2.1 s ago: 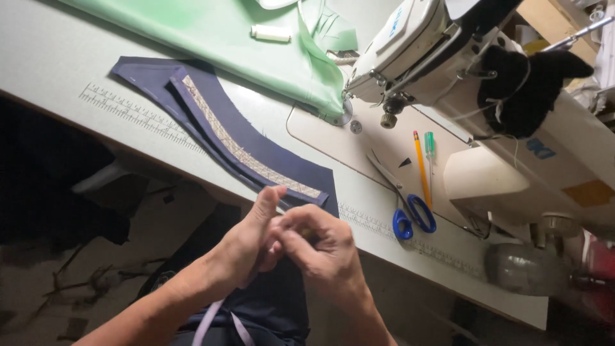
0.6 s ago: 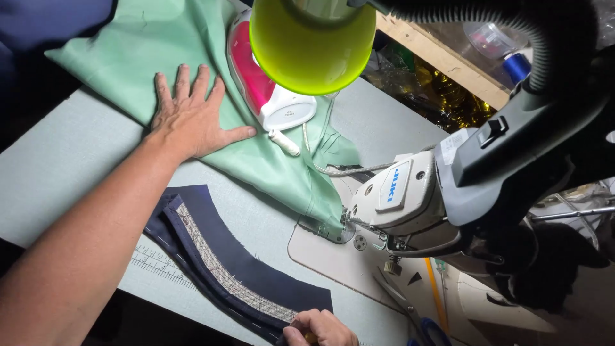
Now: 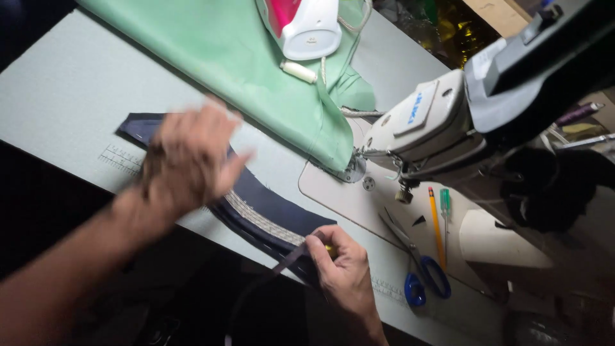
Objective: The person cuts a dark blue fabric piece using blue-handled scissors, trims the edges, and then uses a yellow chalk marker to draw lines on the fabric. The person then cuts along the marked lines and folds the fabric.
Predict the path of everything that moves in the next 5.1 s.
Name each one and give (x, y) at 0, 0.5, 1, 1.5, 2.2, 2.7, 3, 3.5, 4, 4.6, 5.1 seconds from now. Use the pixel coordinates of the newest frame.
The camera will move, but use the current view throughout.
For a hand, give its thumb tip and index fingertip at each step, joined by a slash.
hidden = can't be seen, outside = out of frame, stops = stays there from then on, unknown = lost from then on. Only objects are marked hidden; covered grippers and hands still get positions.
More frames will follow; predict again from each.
lilac measuring tape: (286, 261) (301, 252) (277, 231) (291, 252) (288, 238) (293, 232) (291, 230) (291, 228) (291, 228) (288, 226) (295, 206)
yellow tailor's chalk: (329, 250) hidden hidden hidden (340, 213) (339, 213) (338, 213) (335, 213) (322, 220) (301, 217) hidden
left hand: (249, 141)/(229, 120) (291, 254)/(292, 259) (260, 237)/(264, 249) (282, 260)/(280, 264) (281, 246)/(285, 259) (287, 241)/(289, 261) (285, 238)/(288, 260) (284, 236)/(287, 259) (285, 236)/(286, 259) (283, 234)/(284, 259) (289, 210)/(270, 224)
right hand: (311, 237)/(309, 248) (312, 247)/(308, 251) (294, 246)/(293, 228) (302, 234)/(297, 243) (342, 216)/(335, 209) (340, 217)/(336, 211) (340, 216)/(335, 209) (338, 219)/(333, 212) (326, 223)/(324, 214) (307, 220)/(302, 212) (308, 216)/(301, 213)

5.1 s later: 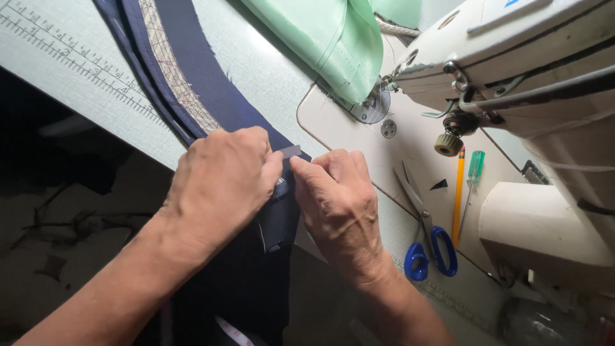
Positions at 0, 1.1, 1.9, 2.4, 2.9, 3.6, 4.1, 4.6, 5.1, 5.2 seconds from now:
lilac measuring tape: (288, 152) (247, 157) (245, 153) (250, 123) (234, 119) (211, 116) (212, 115) (227, 97) (208, 88) (201, 95)
yellow tailor's chalk: hidden (350, 195) (268, 146) (258, 139) (340, 181) (336, 174) (232, 109) (281, 143) (325, 174) (322, 178)
left hand: (279, 156)/(252, 171) (240, 161)/(229, 193) (236, 158)/(226, 188) (242, 125)/(224, 149) (226, 121)/(212, 146) (203, 119)/(194, 149) (203, 121)/(192, 150) (206, 87)/(206, 108) (201, 100)/(197, 128) (188, 102)/(189, 130)
right hand: (303, 167)/(294, 161) (353, 201)/(349, 190) (271, 151)/(269, 142) (262, 141)/(266, 144) (343, 187)/(342, 179) (338, 179)/(338, 172) (236, 115)/(234, 112) (233, 110)/(234, 112) (330, 183)/(325, 173) (328, 186)/(323, 173)

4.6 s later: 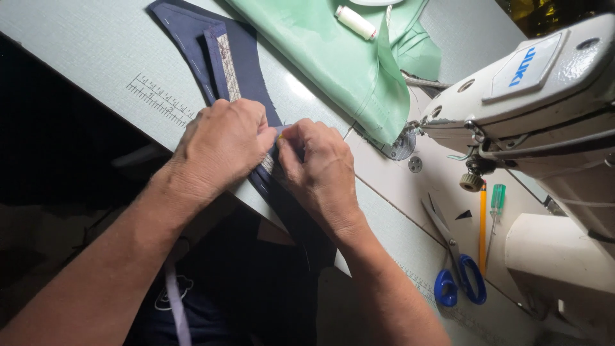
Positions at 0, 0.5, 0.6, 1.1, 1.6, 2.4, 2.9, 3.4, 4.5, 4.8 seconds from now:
lilac measuring tape: (280, 130) (270, 123) (263, 129) (261, 135) (257, 135) (287, 166) (286, 163) (283, 159) (256, 131) (254, 102)
yellow tailor's chalk: (323, 167) (359, 193) (357, 196) (330, 165) (300, 130) (349, 132) (348, 130) (348, 132) (275, 120) (268, 121)
left hand: (265, 122)/(263, 138) (264, 133)/(259, 154) (254, 134)/(252, 155) (250, 140)/(251, 159) (247, 142)/(246, 158) (281, 170)/(273, 193) (279, 170)/(273, 190) (279, 163)/(267, 184) (243, 138)/(243, 155) (241, 109)/(241, 133)
right hand: (286, 140)/(286, 141) (364, 201)/(359, 192) (362, 203)/(358, 192) (334, 170)/(331, 165) (303, 131)/(302, 124) (352, 132)/(350, 130) (350, 130)/(349, 130) (350, 132)/(348, 131) (278, 123)/(276, 118) (273, 123)/(272, 121)

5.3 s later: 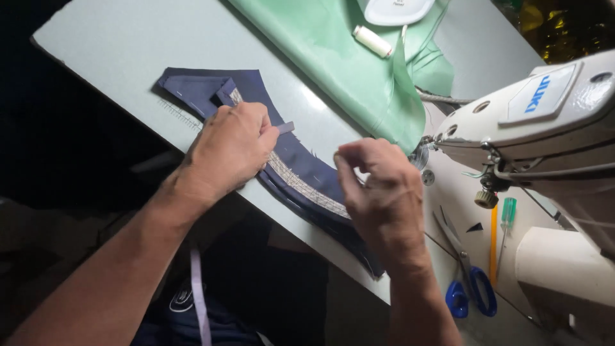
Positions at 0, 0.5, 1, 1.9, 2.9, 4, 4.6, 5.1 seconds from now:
lilac measuring tape: (284, 128) (259, 119) (257, 123) (268, 106) (239, 96) (172, 262) (241, 92) (236, 92)
yellow tailor's chalk: (316, 154) (352, 172) (292, 124) hidden (315, 141) hidden (345, 176) (312, 129)
left hand: (272, 127)/(262, 145) (247, 128)/(246, 147) (245, 127)/(243, 146) (256, 110)/(255, 124) (226, 104)/(227, 119) (236, 83)/(239, 100) (229, 95)/(230, 109) (229, 102)/(228, 115)
right hand: (339, 160)/(336, 164) (356, 179)/(354, 172) (295, 126)/(294, 122) (300, 135)/(303, 136) (316, 146)/(317, 142) (256, 98)/(263, 103) (349, 179)/(347, 172) (309, 133)/(310, 129)

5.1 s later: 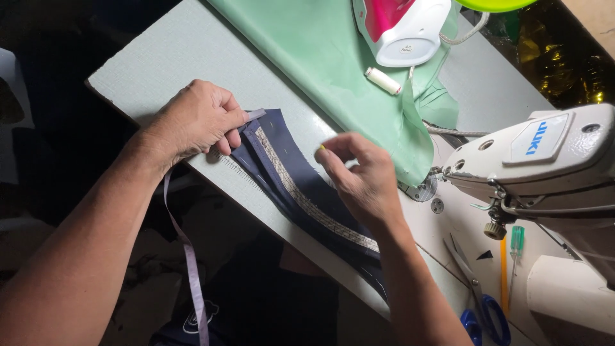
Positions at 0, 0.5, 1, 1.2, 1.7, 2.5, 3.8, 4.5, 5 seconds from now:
dark blue fabric collar piece: (293, 190) (293, 190) (293, 190) (293, 190) (291, 177) (291, 200) (282, 204) stops
lilac measuring tape: (255, 114) (257, 99) (260, 100) (263, 95) hidden hidden outside stops
yellow tailor's chalk: (321, 149) (270, 105) (366, 170) (402, 195) (487, 252) stops
blue-handled scissors: (475, 286) (475, 286) (475, 286) (475, 286) (475, 286) (482, 325) (372, 312) (367, 314) (365, 313)
left hand: (246, 123)/(244, 134) (246, 106)/(244, 119) (249, 105)/(249, 119) (261, 102)/(249, 115) (338, 261)/(331, 200) (303, 310)/(342, 268) (294, 269)/(313, 264) stops
right hand: (319, 153)/(320, 149) (271, 110)/(274, 109) (274, 119)/(279, 123) (387, 202)/(384, 200) (496, 257)/(501, 256) (476, 345)/(478, 331) outside outside outside

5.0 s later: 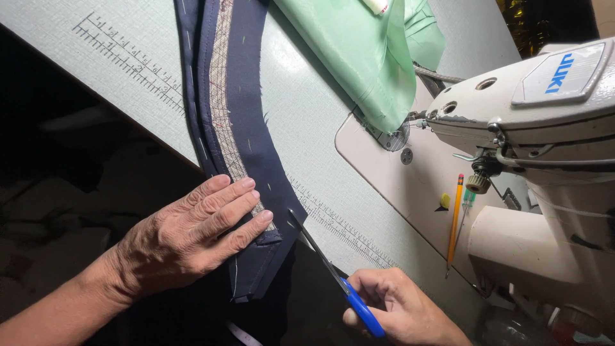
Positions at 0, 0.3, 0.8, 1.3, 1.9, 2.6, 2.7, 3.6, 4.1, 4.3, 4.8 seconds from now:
dark blue fabric collar piece: (229, 144) (230, 141) (228, 133) (238, 127) (238, 135) (246, 139) (248, 139) (247, 145) (256, 155) (256, 157) (262, 176)
blue-handled scissors: (331, 267) (327, 265) (319, 260) (316, 255) (313, 248) (310, 242) (308, 237) (303, 240) stops
left hand: (241, 223)/(269, 215) (241, 225)/(270, 217) (234, 222)/(268, 205) (222, 223)/(249, 155) (229, 235)/(253, 167) (237, 233)/(252, 147) (240, 234)/(255, 152) (249, 243)/(258, 165) (240, 233)/(254, 149) (241, 234)/(253, 153) (253, 246)/(256, 162)
right hand: (341, 315)/(362, 315) (333, 311)/(349, 307) (323, 302)/(347, 305) (317, 297)/(341, 299) (314, 293)/(334, 292) (311, 288)/(329, 288) (309, 285)/(326, 285) (298, 280)/(315, 283) (293, 278)/(314, 281) (291, 279)/(312, 282) (292, 275)/(309, 279)

